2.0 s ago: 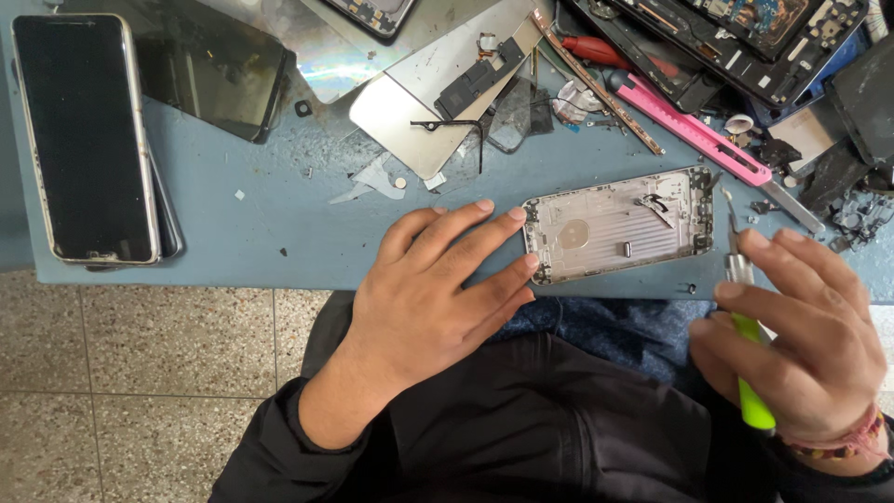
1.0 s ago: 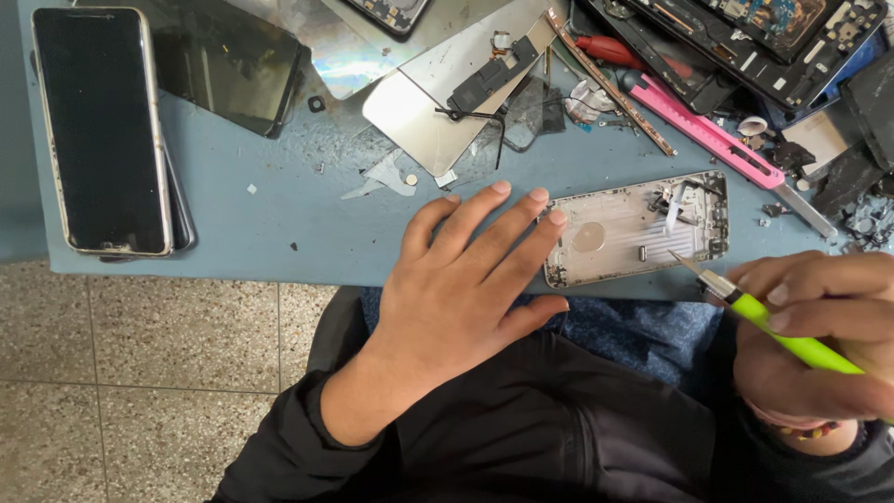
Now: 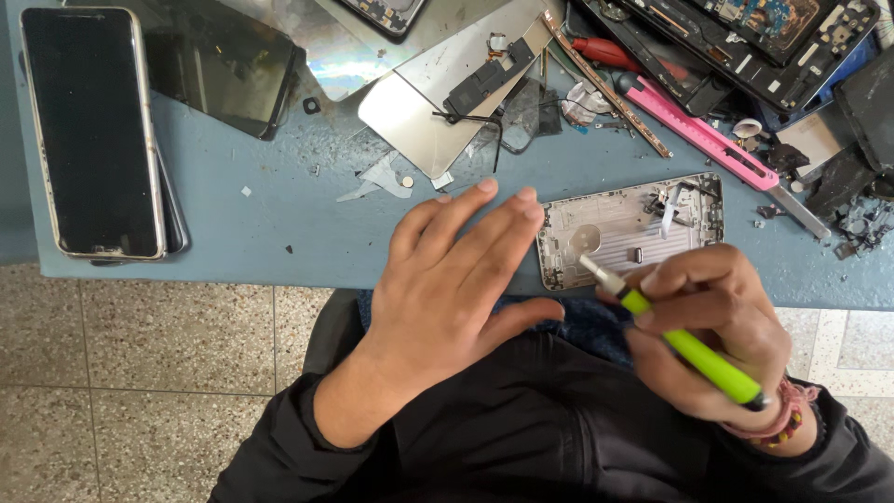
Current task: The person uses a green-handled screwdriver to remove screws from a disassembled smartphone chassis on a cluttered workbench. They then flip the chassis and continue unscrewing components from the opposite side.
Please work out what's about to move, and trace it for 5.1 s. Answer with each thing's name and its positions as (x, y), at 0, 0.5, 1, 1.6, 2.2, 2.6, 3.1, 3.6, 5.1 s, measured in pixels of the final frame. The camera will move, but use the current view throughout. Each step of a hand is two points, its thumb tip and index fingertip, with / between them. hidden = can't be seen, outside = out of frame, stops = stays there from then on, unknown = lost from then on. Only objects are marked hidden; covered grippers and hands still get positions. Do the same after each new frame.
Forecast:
green-handled screwdriver: (670, 333) (647, 307) (622, 311) (656, 304) (792, 259) (669, 246) (752, 308) (663, 310) (635, 307)
left hand: (554, 311)/(530, 213) (562, 307)/(521, 181) (561, 303)/(525, 181) (562, 304)/(527, 183) (560, 302)/(545, 230) (558, 303)/(545, 240) (558, 304)/(543, 248) (553, 304)/(546, 253) (554, 305)/(548, 253)
right hand: (638, 331)/(652, 321) (602, 299)/(627, 288) (589, 307)/(603, 297) (604, 292)/(635, 286) (758, 266)/(812, 232) (660, 272)/(685, 232) (693, 291)/(733, 279) (592, 281)/(619, 270) (571, 269)/(603, 266)

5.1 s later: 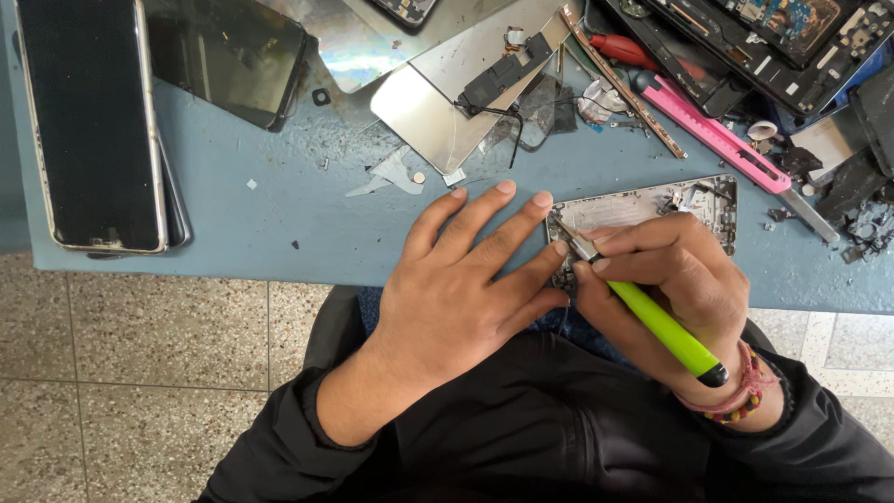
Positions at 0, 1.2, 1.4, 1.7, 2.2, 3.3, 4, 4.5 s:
green-handled screwdriver: (643, 307) (648, 295) (635, 305) (629, 308) (639, 297) (664, 280) (648, 297) (628, 308)

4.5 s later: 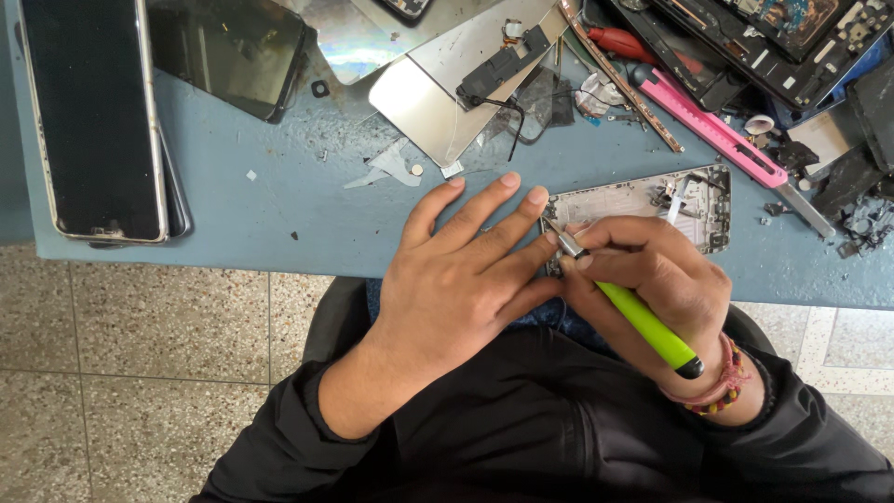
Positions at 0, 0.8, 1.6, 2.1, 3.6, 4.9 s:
green-handled screwdriver: (624, 302) (636, 296) (633, 300) (622, 303) (619, 304) (673, 282)
right hand: (562, 274)/(595, 262) (572, 266)/(603, 260) (569, 269)/(601, 262) (565, 269)/(595, 263) (565, 269)/(596, 265) (597, 248)/(628, 240)

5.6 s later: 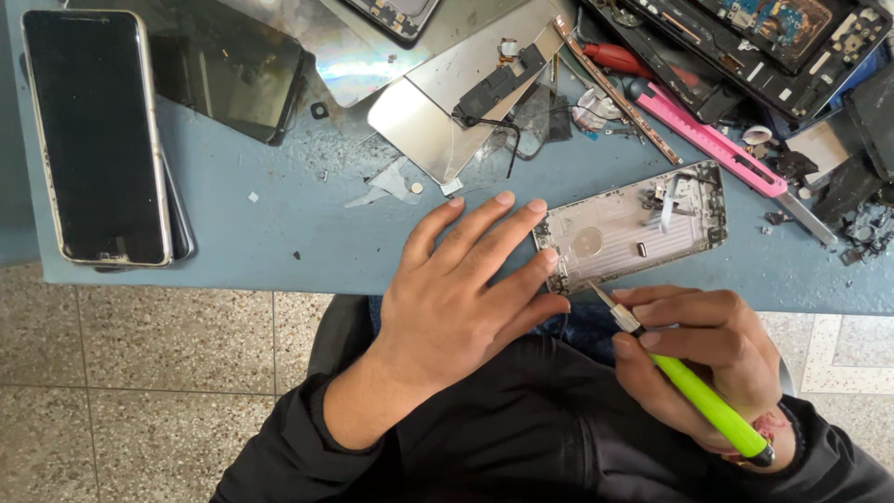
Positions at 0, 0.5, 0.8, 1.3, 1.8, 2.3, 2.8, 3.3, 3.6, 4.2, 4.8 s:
green-handled screwdriver: (684, 380) (727, 368) (715, 372) (633, 353) (702, 339) (751, 307) (713, 280) (833, 310) (809, 314) (815, 301) (796, 311)
silver smartphone chassis: (630, 228) (630, 244) (629, 250) (608, 239) (597, 241) (598, 229) (599, 223) (603, 226) (605, 230) (591, 240) (552, 229)
left hand: (560, 308)/(544, 259) (560, 329)/(541, 275) (553, 325)/(534, 290) (548, 315)/(521, 307) (546, 318)/(565, 275) (554, 315)/(572, 252) (556, 311)/(565, 241) (561, 290)/(554, 214) (591, 300)/(602, 210) (603, 310)/(630, 204) (567, 286)/(566, 182)
right hand: (614, 337)/(655, 333) (664, 320)/(702, 325) (665, 315)/(687, 316) (582, 347)/(576, 330) (651, 354)/(641, 323) (663, 320)/(682, 281) (635, 304)/(675, 285) (801, 294)/(801, 289) (731, 294)/(762, 293) (754, 283)/(775, 278) (730, 288)/(759, 283)

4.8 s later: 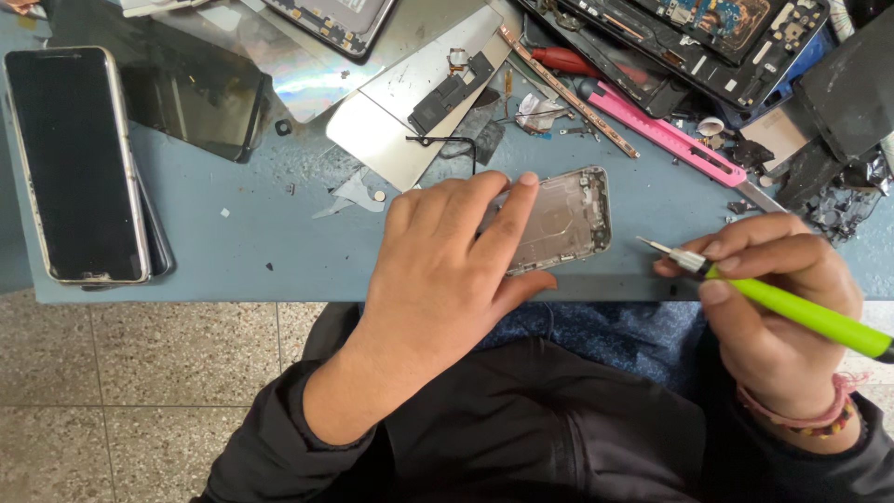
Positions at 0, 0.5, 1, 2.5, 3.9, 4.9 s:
green-handled screwdriver: (771, 299) (721, 302) (728, 288) (658, 324) (676, 319) (667, 320)
left hand: (543, 285)/(530, 183) (545, 286)/(522, 189) (543, 287)/(519, 188) (547, 285)/(522, 207) stops
right hand: (706, 279)/(733, 273) (658, 279)/(691, 267) (662, 268)/(689, 261) (612, 285)/(634, 292) (622, 287)/(652, 294) (617, 284)/(646, 291)

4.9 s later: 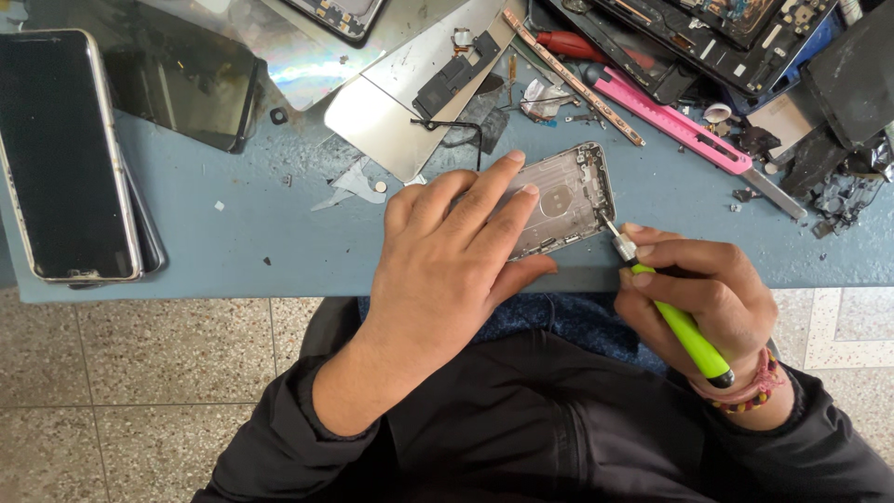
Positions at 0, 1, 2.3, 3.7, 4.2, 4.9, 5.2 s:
green-handled screwdriver: (669, 309) (661, 309) (699, 295) (667, 390) (734, 380) (763, 348) (752, 313)
silver smartphone chassis: (528, 211) (530, 210) (528, 211) (533, 230) stops
left hand: (552, 271)/(524, 195) (554, 267)/(523, 198) (554, 266)/(524, 198) (555, 295)/(529, 198) (538, 307)/(529, 198) (522, 300)/(524, 226) (524, 296)/(522, 237)
right hand: (619, 274)/(648, 280) (615, 267)/(644, 279) (645, 261)/(676, 267) (627, 377)/(667, 369) (696, 385)/(731, 347) (714, 338)/(755, 303) (696, 298)/(730, 266)

